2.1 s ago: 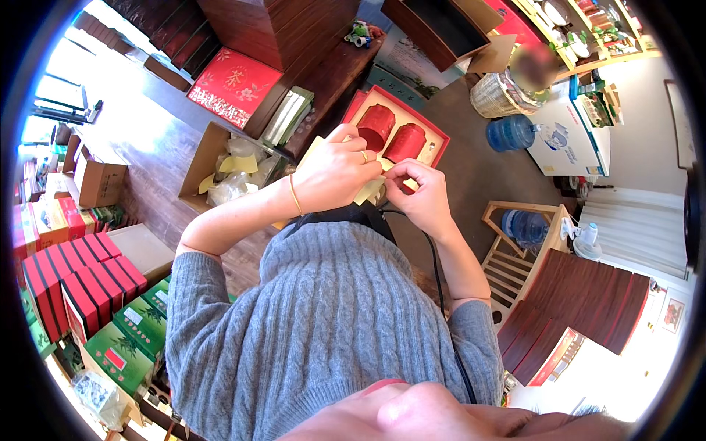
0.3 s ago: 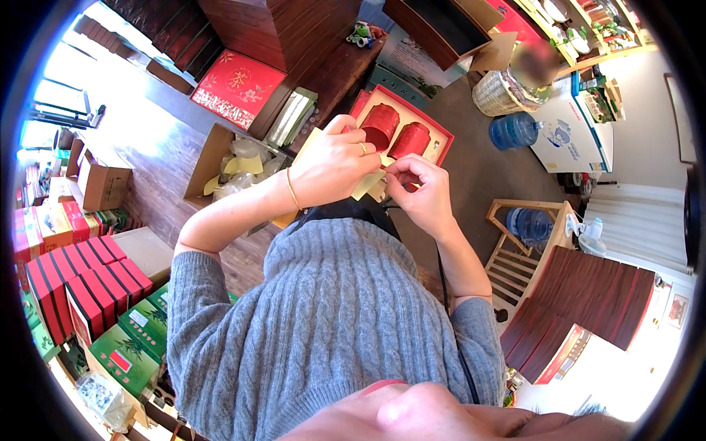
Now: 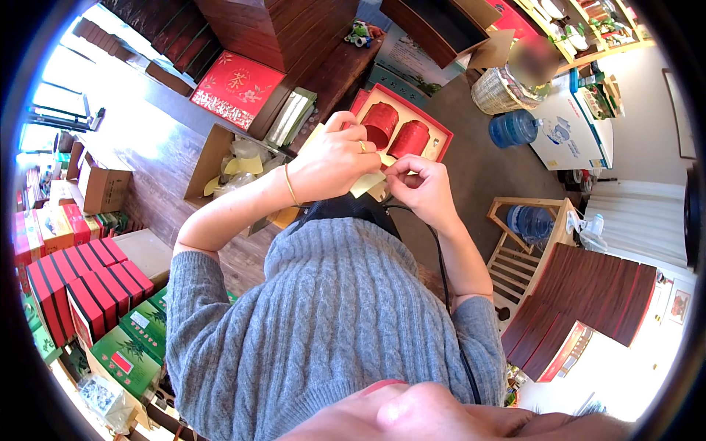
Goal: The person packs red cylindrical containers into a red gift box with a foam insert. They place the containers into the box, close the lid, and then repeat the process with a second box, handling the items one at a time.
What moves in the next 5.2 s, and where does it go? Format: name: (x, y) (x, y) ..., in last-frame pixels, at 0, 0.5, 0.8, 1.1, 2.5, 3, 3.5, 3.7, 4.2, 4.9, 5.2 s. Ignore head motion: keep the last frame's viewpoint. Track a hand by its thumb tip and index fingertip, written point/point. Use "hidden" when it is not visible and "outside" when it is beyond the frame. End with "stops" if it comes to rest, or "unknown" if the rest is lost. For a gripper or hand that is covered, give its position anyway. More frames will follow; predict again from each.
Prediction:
red label with gold characters: hidden (372, 123) (357, 125) (329, 135) (331, 133) (369, 141) (445, 125) (422, 119) (418, 119) (433, 113) (445, 114)
left hand: (366, 169)/(367, 167) (374, 173)/(371, 164) (370, 167)/(368, 163) (357, 165)/(351, 162) (323, 141)/(331, 148) (376, 152)/(374, 149) (397, 166)/(383, 160) (395, 165)/(379, 168) (392, 152)/(398, 161) (384, 154)/(391, 159) (395, 160)/(397, 163)
right hand: (390, 179)/(389, 176) (385, 165)/(385, 164) (384, 163)/(382, 160) (375, 157)/(369, 152) (356, 142)/(359, 140) (389, 171)/(395, 160) (439, 148)/(444, 141) (420, 142)/(427, 119) (412, 141)/(425, 118) (414, 134)/(435, 117) (423, 132)/(442, 121)

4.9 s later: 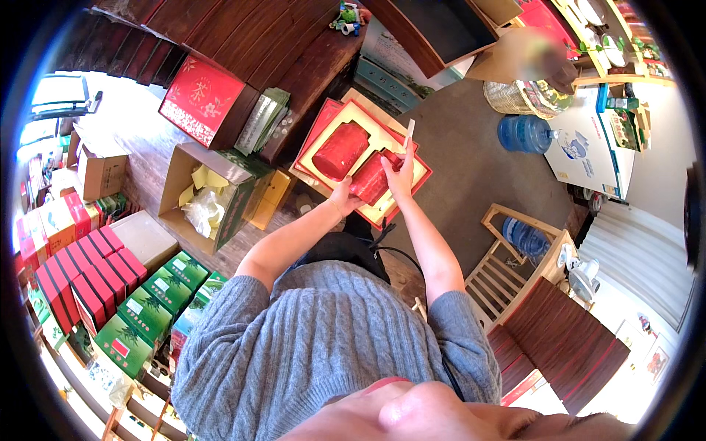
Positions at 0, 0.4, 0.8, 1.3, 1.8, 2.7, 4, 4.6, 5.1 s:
red tea canister: (372, 180) (374, 178) (394, 166) (384, 244) (292, 305) (241, 272) (241, 271) (223, 278) (207, 269)
red canister lid: (389, 160) (394, 160) (441, 151) (392, 180) (315, 228) (250, 203) (248, 199) (221, 213) (205, 209)
red label with gold characters: (409, 133) (424, 137) (496, 166) (478, 188) (448, 201) (311, 248) (305, 239) (284, 245) (265, 229)
left hand: (350, 175)/(359, 178) (361, 183)/(364, 185) (372, 200)/(375, 195) (295, 286)/(295, 212) (304, 271)/(322, 205) (272, 257)/(272, 188) (277, 257)/(269, 183) (260, 270)/(248, 185) (252, 260)/(244, 189)
right hand: (383, 159)/(411, 139) (391, 158)/(420, 145) (450, 168)/(469, 154) (472, 221)/(451, 171) (371, 219)/(408, 191) (321, 269)/(321, 267) (315, 258)/(319, 260) (291, 267)/(320, 255) (237, 302)/(220, 254)

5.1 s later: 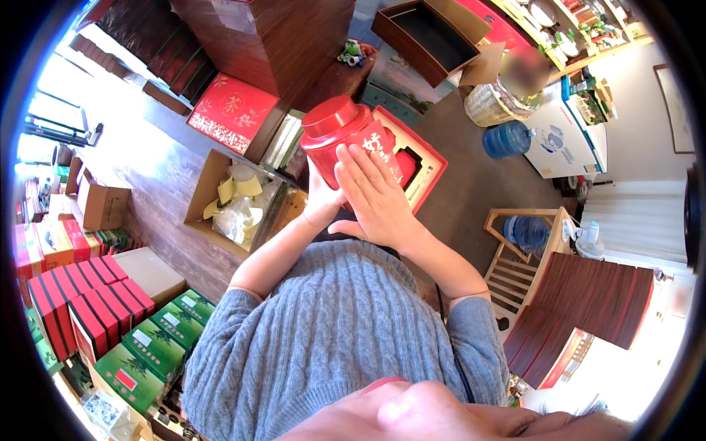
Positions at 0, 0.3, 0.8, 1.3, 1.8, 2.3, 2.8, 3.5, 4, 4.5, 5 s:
red tea canister: (344, 154) (345, 169) (364, 166) (388, 141) (347, 152) (296, 201) (218, 227) (205, 208) (206, 204) (233, 194) (351, 193)
red canister lid: (332, 119) (334, 119) (361, 115) (395, 96) (374, 111) (341, 182) (318, 148) (377, 149) (401, 156) (430, 163) (421, 167)
red label with gold characters: (373, 149) (355, 167) (368, 163) (396, 138) (352, 158) (299, 214) (226, 227) hidden hidden hidden hidden
left hand: (357, 180)/(333, 139) (345, 189)/(348, 138) (350, 141)/(350, 122) (375, 170)/(364, 130) (320, 171)/(344, 154) (272, 216)/(271, 180) (203, 236)/(194, 225) (206, 212)/(176, 193) (215, 209)/(187, 187) (197, 193)/(220, 177) (326, 171)/(349, 177)
right hand: (330, 237)/(335, 165) (346, 186)/(380, 117) (366, 195)/(390, 130) (399, 154)/(410, 125) (362, 174)/(379, 142) (337, 202)/(330, 165) (323, 149)/(320, 136) (385, 145)/(380, 135) (410, 153)/(404, 146) (433, 161)/(436, 153) (422, 180)/(421, 156)

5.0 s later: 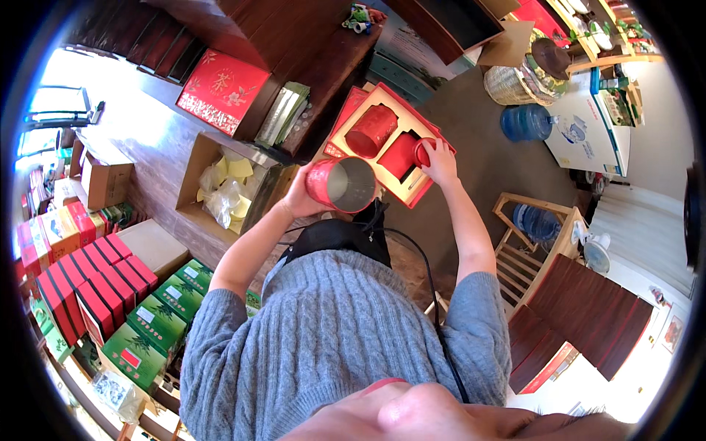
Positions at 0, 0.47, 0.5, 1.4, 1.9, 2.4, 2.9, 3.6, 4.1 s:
red tea canister: (341, 184) (392, 179) (394, 181) (408, 174) stops
red tea canister: (371, 131) (371, 131) (371, 131) (368, 126) (301, 183) (198, 208) (185, 202) (307, 172) (365, 161)
red canister lid: (386, 112) (386, 112) (386, 112) (400, 113) (351, 166) (317, 150) (346, 139) (397, 128) (404, 128)
left hand: (312, 162)/(339, 167) (367, 155)/(384, 168) (370, 155)/(386, 169) (359, 145)/(338, 117) (269, 204)/(279, 167) (206, 218)/(172, 206) (189, 210)/(159, 199) (276, 162)/(305, 153) (335, 147)/(361, 152)
right hand: (425, 167)/(426, 141) (420, 172)/(415, 169) (421, 175)/(416, 172) (431, 146)/(440, 128) (341, 190)/(334, 151) (313, 164)/(312, 134) (344, 148)/(347, 121) (403, 143)/(395, 118) (381, 143)/(378, 136)

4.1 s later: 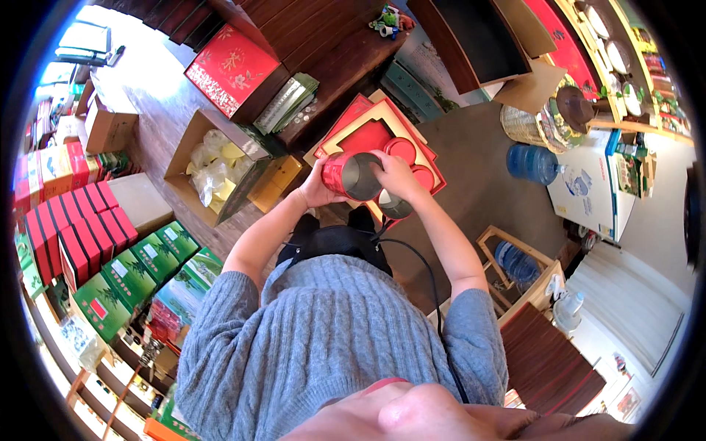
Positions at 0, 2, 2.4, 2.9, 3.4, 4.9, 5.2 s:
red tea canister: (352, 175) (361, 159) stops
silver and green foil bag: hidden (244, 148) (256, 134) (249, 135) (235, 137) (361, 159) (361, 159)
silver and green foil bag: hidden hidden hidden hidden (165, 172) (327, 172) (382, 212)
left hand: (325, 154)/(351, 164) (229, 158)/(231, 146) (245, 113)/(247, 112) (221, 131)/(222, 134) (161, 160)/(162, 157) (328, 162)/(332, 161) (378, 196)/(384, 199)
right hand: (369, 164)/(370, 155) (246, 156)/(240, 146) (257, 128)/(256, 131) (239, 156)/(241, 154) (262, 127)/(264, 129) (370, 183)/(385, 166) (391, 226)/(394, 211)

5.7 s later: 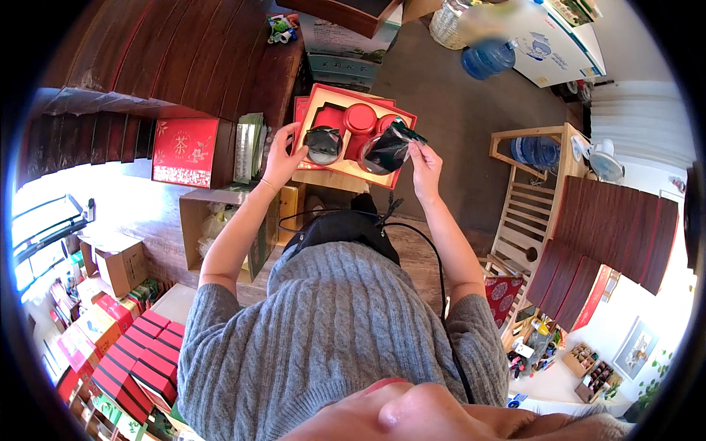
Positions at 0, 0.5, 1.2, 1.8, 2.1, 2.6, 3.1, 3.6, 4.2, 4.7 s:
red tea canister: (322, 146) (322, 146) (326, 147) (331, 148) (330, 149) (332, 150) (320, 154) (323, 155) (322, 156) (333, 172)
red canister lid: (360, 119) (360, 119) (360, 119) (355, 116) (363, 123) (338, 116) (327, 144) (326, 147) (368, 146) (381, 147)
silver and green foil bag: (390, 147) (378, 155) (378, 153) (378, 153) (378, 153) (378, 153) hidden hidden hidden hidden
left hand: (304, 147)/(298, 126) (316, 150)/(316, 132) (314, 143)/(311, 129) (331, 173)/(326, 141) (329, 172)/(321, 139) (331, 170)/(326, 140) (328, 169)/(303, 135) (322, 168)/(303, 139) (276, 144)/(290, 126) (316, 227)/(282, 195)
right hand: (412, 145)/(407, 144) (391, 154)/(390, 141) (338, 139)/(342, 144) (352, 127)/(346, 116) (366, 133)/(362, 107) (336, 127)/(339, 96) (329, 160)/(319, 129) (330, 167)/(316, 128) (349, 141)/(352, 116) (353, 185)/(356, 118)

